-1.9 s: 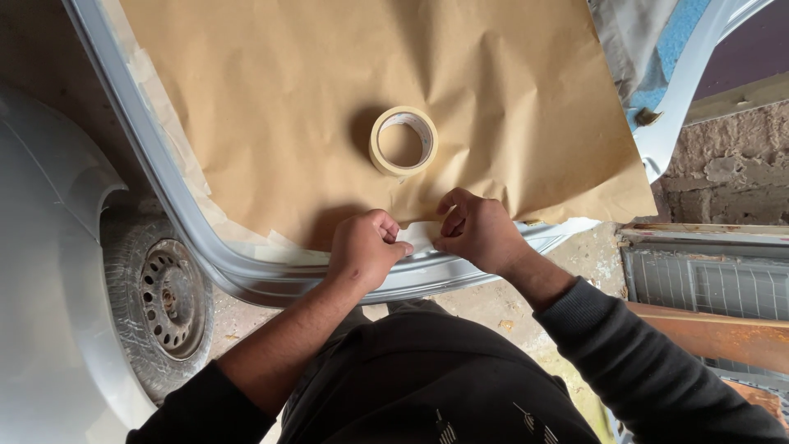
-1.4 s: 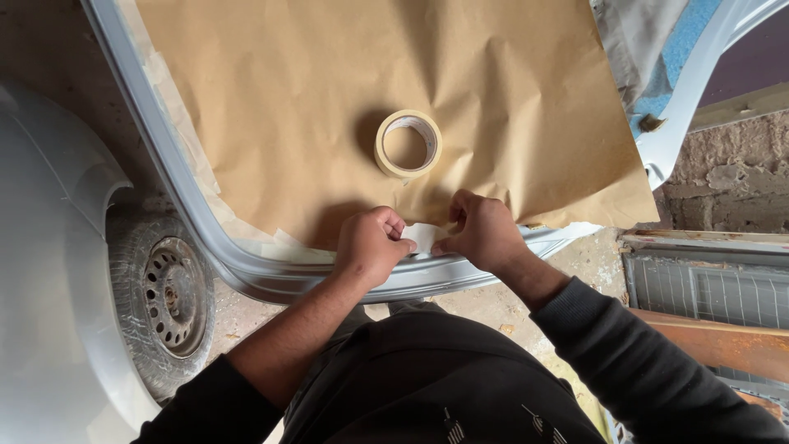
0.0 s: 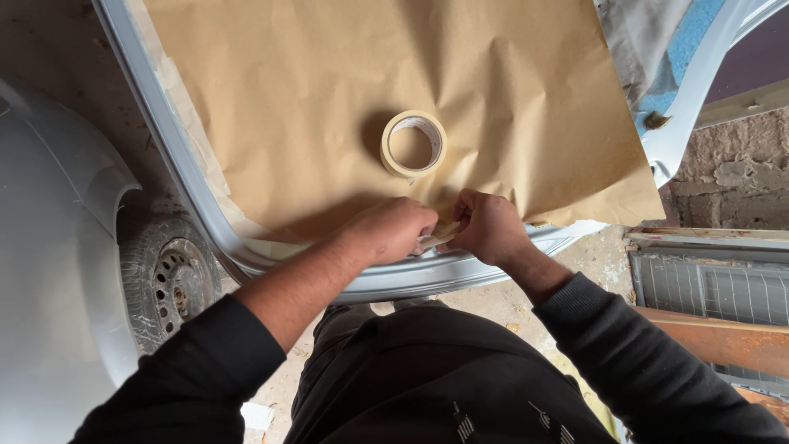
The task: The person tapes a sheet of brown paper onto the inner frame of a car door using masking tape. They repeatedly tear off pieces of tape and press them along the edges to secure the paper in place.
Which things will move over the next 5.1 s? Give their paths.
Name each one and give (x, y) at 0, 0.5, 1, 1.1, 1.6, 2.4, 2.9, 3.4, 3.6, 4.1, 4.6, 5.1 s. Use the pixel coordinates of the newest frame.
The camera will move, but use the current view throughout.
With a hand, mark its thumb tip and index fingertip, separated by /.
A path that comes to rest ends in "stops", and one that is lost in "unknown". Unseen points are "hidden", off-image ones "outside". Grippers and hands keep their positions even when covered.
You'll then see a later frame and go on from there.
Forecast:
roll of masking tape: (413, 144) (413, 144) (413, 144) (413, 144) (413, 144) (413, 144) (413, 144) (413, 144) (413, 144) (413, 144) (477, 250) (600, 382)
left hand: (419, 254)/(417, 240) (412, 256)/(404, 237) (408, 251)/(407, 226) (406, 245)/(415, 219) (424, 240)/(423, 249) (431, 232)/(420, 235) (404, 238)/(396, 249) (405, 231)/(396, 234) (394, 233)/(391, 234) (387, 239)/(379, 232) (438, 256)/(437, 241) (527, 331)/(533, 325)
right hand: (448, 251)/(458, 225) (452, 248)/(459, 226) (450, 251)/(460, 226) (449, 250)/(459, 224) (448, 248)/(455, 223) (438, 243)/(438, 238) (442, 238)/(452, 236) (453, 230)/(448, 233) (468, 233)/(457, 234) (495, 257)/(482, 246) (521, 345)/(551, 295) (545, 406)/(583, 391)

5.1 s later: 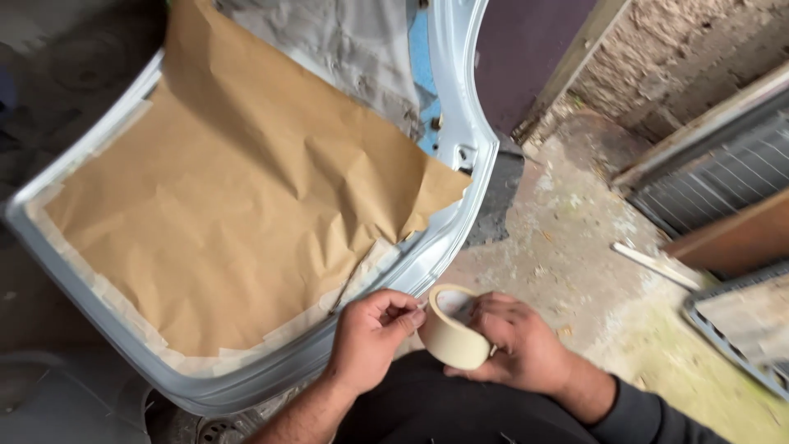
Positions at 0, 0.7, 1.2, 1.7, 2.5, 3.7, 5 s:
roll of masking tape: (454, 327) (540, 325) (374, 245) (223, 255) stops
long strip of masking tape: hidden (483, 342) (258, 390) (309, 375) (326, 313) (303, 322) (329, 267)
left hand: (418, 320)/(420, 312) (452, 356)/(448, 350) (252, 399)/(222, 410) (288, 386)/(279, 389) (305, 318)/(296, 318) (279, 331)/(273, 330) (311, 280)/(302, 279)
right hand: (450, 373)/(470, 342) (517, 330)/(513, 328) (392, 296)/(349, 274) (278, 257)/(258, 221) (410, 182)/(411, 160) (388, 187)/(378, 131) (386, 218)/(377, 215)

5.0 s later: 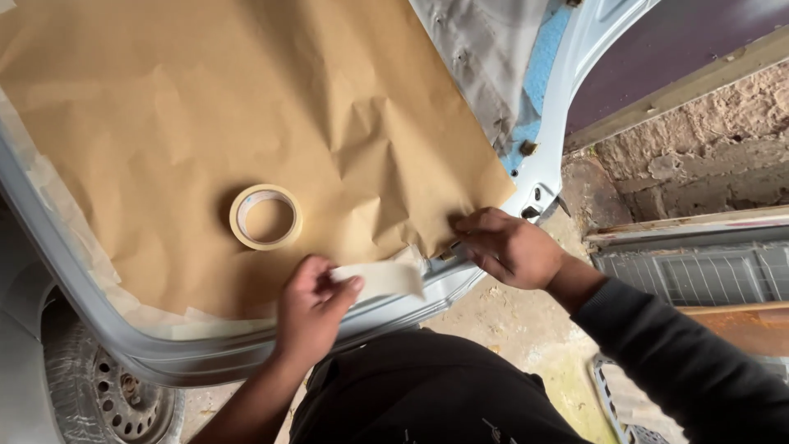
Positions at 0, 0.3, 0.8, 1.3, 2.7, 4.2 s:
long strip of masking tape: (380, 277) (443, 230) (446, 227) (443, 225) (447, 244) (440, 241)
left hand: (355, 285)/(343, 278) (417, 243)/(404, 235) (422, 245)/(409, 241) (420, 248)/(411, 243) (416, 257)/(419, 263) (419, 251)/(418, 244)
right hand: (470, 254)/(455, 242) (455, 245)/(459, 227) (457, 228)/(472, 225) (457, 233)/(469, 222) (468, 229)/(468, 236) (460, 229)/(458, 220)

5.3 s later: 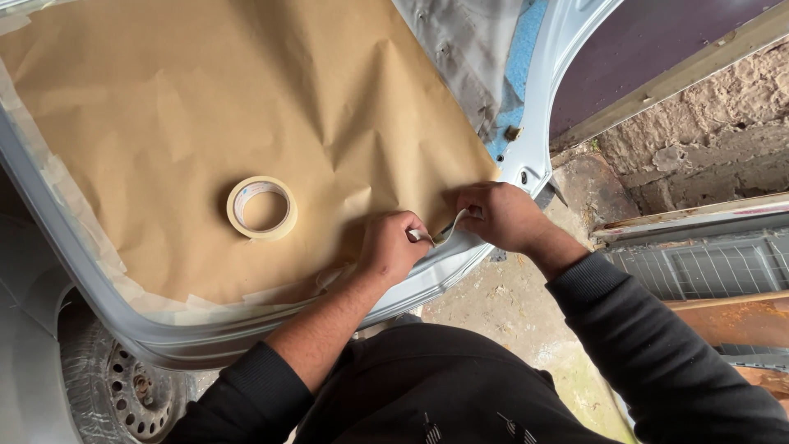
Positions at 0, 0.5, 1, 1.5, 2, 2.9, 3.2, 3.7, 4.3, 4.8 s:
roll of masking tape: (261, 208) (261, 208) (261, 208) (261, 208) (261, 208) (261, 216) (268, 225) (455, 383) outside outside
short piece of masking tape: hidden hidden hidden hidden hidden hidden hidden hidden (500, 421) (417, 306)
left hand: (424, 242)/(424, 237) (425, 235)/(433, 210) (438, 256)/(435, 246) (445, 240)/(430, 235) (438, 269)/(424, 230) (281, 249)/(260, 232) (287, 252)/(262, 240) (417, 382)/(410, 349) (488, 407)/(494, 406) (408, 303)/(410, 303)
right hand: (466, 224)/(460, 215) (446, 217)/(443, 210) (438, 218)/(441, 210) (437, 217)/(437, 215) (437, 230)/(437, 234) (469, 231)/(453, 212) (426, 254)/(424, 243) (449, 409)/(429, 358) (536, 422)/(521, 377) (595, 441)/(600, 437)

